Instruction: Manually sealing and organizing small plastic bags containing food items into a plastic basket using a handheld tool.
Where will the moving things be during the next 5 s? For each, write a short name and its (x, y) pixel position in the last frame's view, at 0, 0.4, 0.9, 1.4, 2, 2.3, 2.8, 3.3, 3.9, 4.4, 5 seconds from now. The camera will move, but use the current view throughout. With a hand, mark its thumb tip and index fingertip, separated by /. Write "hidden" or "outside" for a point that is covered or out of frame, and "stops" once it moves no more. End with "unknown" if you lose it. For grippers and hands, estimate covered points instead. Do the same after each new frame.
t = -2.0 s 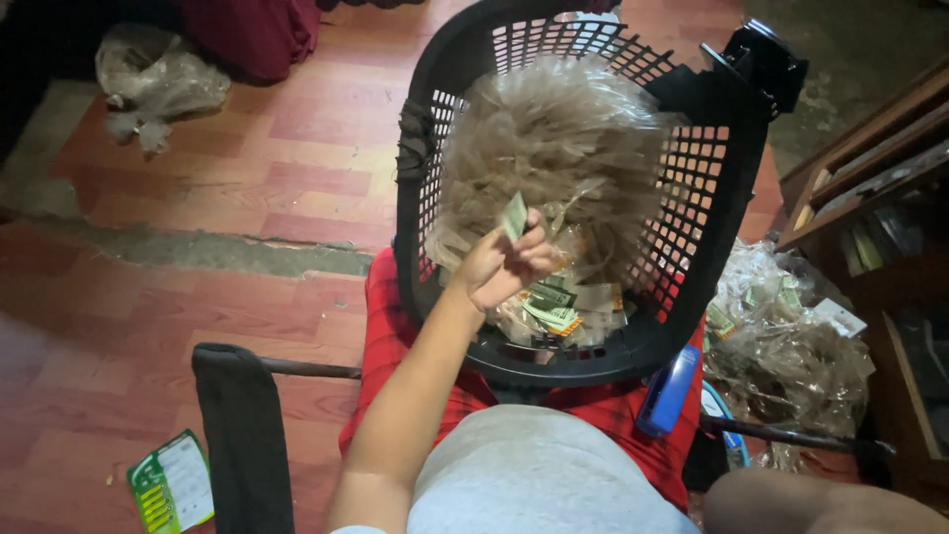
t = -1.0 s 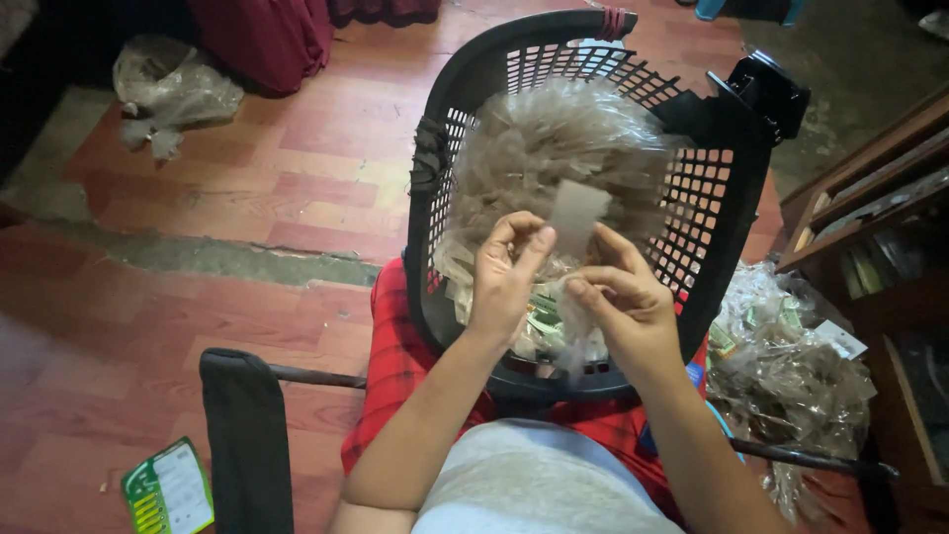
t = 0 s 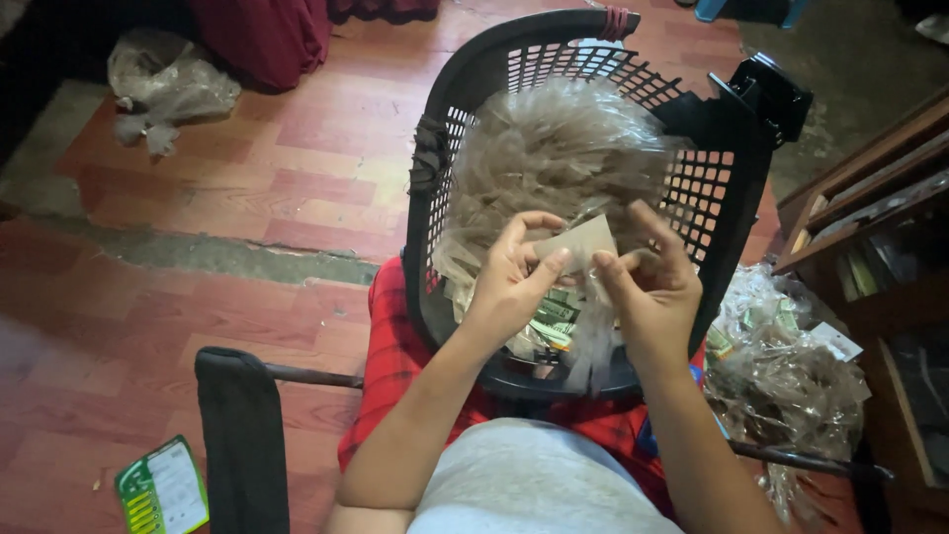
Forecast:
blue stapler: (647, 438) (647, 438) (647, 438) (647, 438) (827, 320) (754, 244) (679, 252) (813, 301) (676, 408) (670, 402) (662, 421)
small cardboard label card: (575, 245) (573, 253) (589, 257) (586, 265) (614, 286) (613, 299) (615, 294) (595, 264) (507, 356) (534, 363) (534, 363)
bunch of small clear plastic sachets: (592, 334) (585, 328) (591, 313) (592, 336) (612, 350) (610, 355) (607, 360) (592, 332) (497, 327) (501, 343) (501, 343)
left hand: (566, 252)/(558, 226) (594, 278)/(561, 208) (593, 275)/(590, 269) (591, 280)/(582, 292) (610, 298)/(591, 316) (613, 307)/(602, 310) (622, 301)/(602, 310) (595, 278)/(570, 284) (509, 318)/(491, 294) (516, 276)/(523, 242) (513, 218)/(522, 199)
right hand: (595, 254)/(627, 220) (590, 256)/(659, 196) (605, 259)/(613, 264) (694, 339)/(726, 326) (765, 326)/(790, 295) (734, 227)/(724, 191) (751, 229)/(649, 253) (872, 286)/(846, 272) (704, 369)/(696, 358) (686, 382)/(726, 359) (766, 358)/(811, 333)

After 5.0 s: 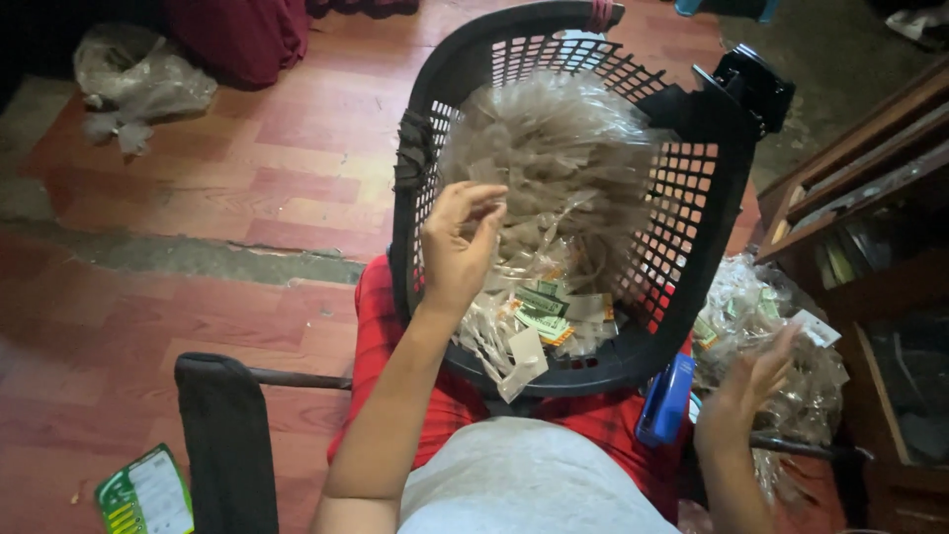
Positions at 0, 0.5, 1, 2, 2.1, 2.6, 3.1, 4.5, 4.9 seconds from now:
bunch of small clear plastic sachets: (489, 215) (498, 239) (529, 205) (533, 241) (540, 241) (556, 236) (500, 210) (525, 225) (542, 224)
left hand: (499, 212)/(508, 193) (503, 214)/(504, 188) (503, 217)/(508, 202) (552, 211)/(497, 146) (561, 218)/(499, 141) (562, 204)/(565, 197) (497, 201)/(502, 196) (530, 205)/(533, 205) (535, 222)/(546, 216)
right hand: (753, 346)/(794, 320) (566, 205)/(561, 205) (571, 198)/(573, 200) (536, 271)/(547, 235) (552, 242)/(563, 201) (561, 184)/(567, 188) (559, 168)/(576, 130) (583, 176)/(591, 175) (539, 209)/(560, 174)

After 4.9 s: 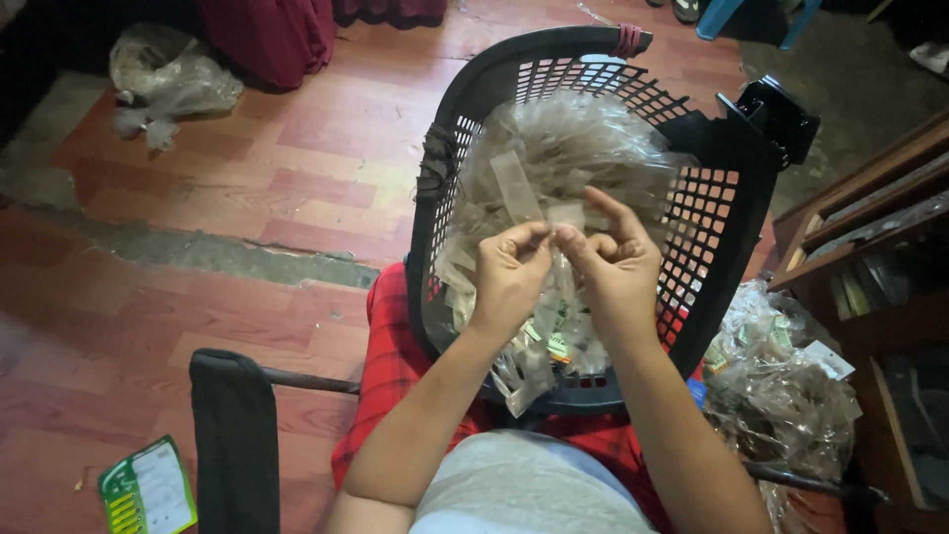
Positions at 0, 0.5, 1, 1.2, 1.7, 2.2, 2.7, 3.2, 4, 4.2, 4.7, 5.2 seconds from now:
small cardboard label card: (535, 377) (535, 377) (535, 377) (535, 377) (535, 377) (535, 377) (535, 377) (535, 377) (535, 377) (535, 377) (525, 376) (541, 227)
bunch of small clear plastic sachets: (510, 365) (510, 365) (510, 365) (510, 365) (510, 365) (510, 365) (510, 365) (510, 365) (510, 365) (510, 365) (517, 339) (524, 313)
bunch of small clear plastic sachets: (560, 245) (577, 259) (594, 250) (538, 243) (565, 260) (533, 239) (524, 232) (581, 238) (565, 252) (562, 253) (625, 275) (572, 320)
left hand: (553, 241)/(565, 236) (577, 235)/(585, 240) (573, 268)/(584, 261) (541, 226)/(543, 224) (560, 235)/(564, 238) (532, 233)/(532, 236) (521, 225)/(522, 227) (576, 252)/(577, 246) (559, 237)/(564, 239) (562, 238)/(560, 237) (535, 368)/(517, 340) (531, 233)/(527, 220)
right hand: (559, 229)/(581, 196) (579, 222)/(585, 226) (614, 194)/(610, 197) (573, 222)/(577, 215) (561, 225)/(571, 229) (576, 178)/(607, 168) (616, 139)/(624, 132) (576, 191)/(584, 188) (564, 220)/(565, 223) (566, 221)/(562, 228) (659, 231)/(655, 232) (572, 252)/(586, 234)

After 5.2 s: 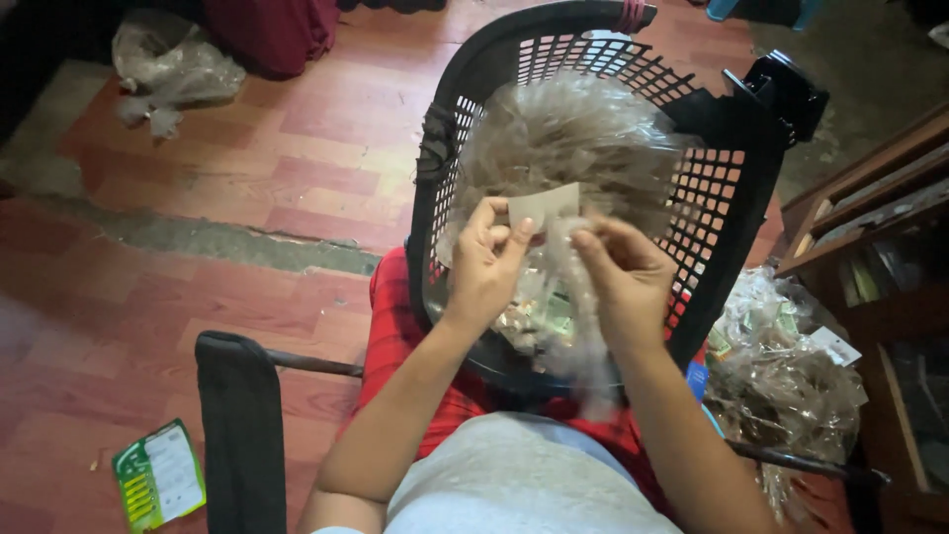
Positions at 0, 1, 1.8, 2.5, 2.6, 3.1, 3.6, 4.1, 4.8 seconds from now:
blue stapler: (695, 381) (695, 381) (796, 317) (656, 213) (653, 217) (632, 220) (787, 289) (681, 392) (693, 409)
small cardboard label card: (544, 209) (588, 241) (571, 228) (581, 260) (584, 259) (584, 258) (586, 254) (539, 337) (605, 407)
bunch of small clear plastic sachets: (575, 304) (576, 309) (564, 298) (569, 321) (568, 325) (580, 316) (579, 310) (546, 355) (553, 368)
left hand: (535, 216)/(530, 203) (576, 256)/(551, 274) (564, 242)/(521, 274) (583, 273)/(569, 278) (584, 271)/(567, 278) (590, 272)/(569, 276) (569, 254)/(557, 267) (548, 334)/(544, 326) (549, 243)/(568, 229)
right hand: (576, 236)/(590, 217) (594, 244)/(596, 255) (750, 335)/(769, 298) (638, 197)/(623, 203) (632, 193)/(617, 222) (685, 177)/(627, 226) (878, 274)/(819, 247) (716, 352)/(709, 348) (792, 324)/(828, 289)

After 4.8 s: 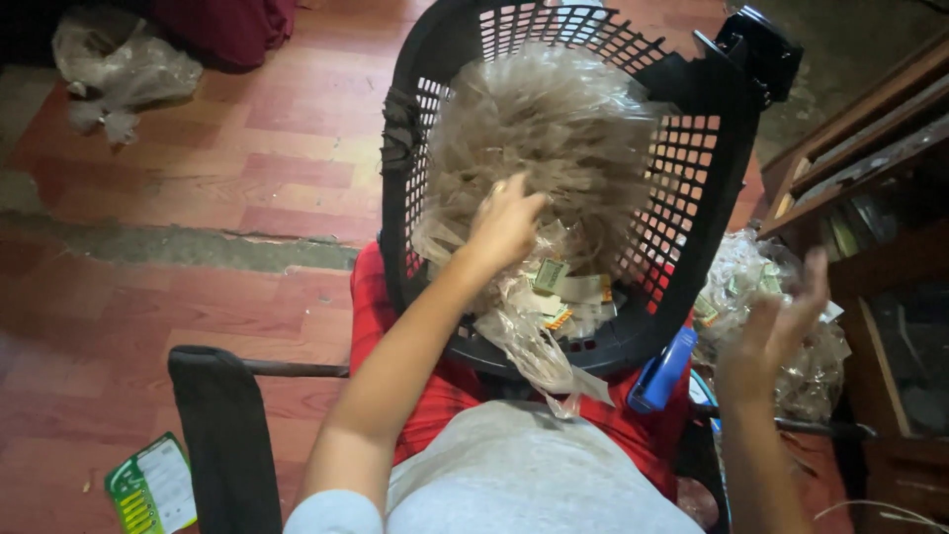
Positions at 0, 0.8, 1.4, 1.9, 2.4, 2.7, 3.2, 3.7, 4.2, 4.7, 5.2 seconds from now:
bunch of small clear plastic sachets: hidden (552, 89) (562, 57) (552, 118) (565, 184) (555, 176) (550, 169) (552, 195) (545, 213) (473, 218) (552, 242)
left hand: (527, 225)/(546, 209) (541, 91)/(562, 79) (560, 67)/(575, 43) (520, 96)/(518, 82) (574, 155)/(511, 61) (542, 161)/(503, 109) (547, 185)/(552, 168) (570, 207)/(527, 144) (547, 205)/(542, 196) (481, 198)/(478, 198) (542, 232)/(545, 229)
right hand: (771, 291)/(805, 253) (654, 184)/(634, 178) (570, 84)/(583, 78) (594, 127)/(597, 135) (555, 190)/(549, 192) (558, 196)/(550, 209) (543, 207)/(538, 226) (541, 187)/(544, 176) (537, 172)/(532, 176) (569, 223)/(561, 193) (532, 205)/(535, 188)

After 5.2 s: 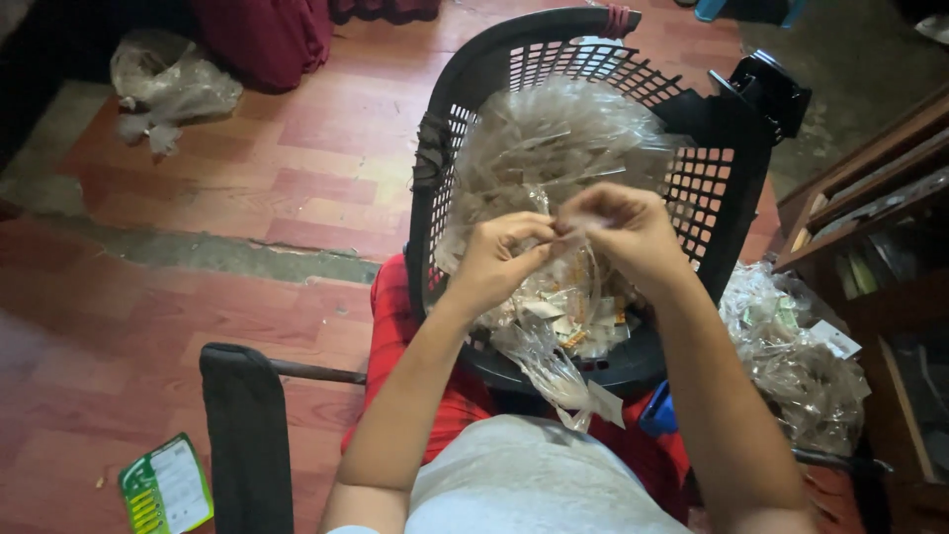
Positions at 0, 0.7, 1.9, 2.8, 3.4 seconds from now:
bunch of small clear plastic sachets: (572, 260) (536, 229) (512, 229) (537, 245) (510, 225)
left hand: (562, 250)/(565, 247) (534, 220)/(538, 220) (517, 213)/(514, 212) (538, 228)/(542, 221) (511, 216)/(509, 216)
right hand: (554, 225)/(557, 208) (540, 213)/(551, 197) (592, 159)/(613, 171) (529, 208)/(535, 198) (561, 163)/(562, 162)

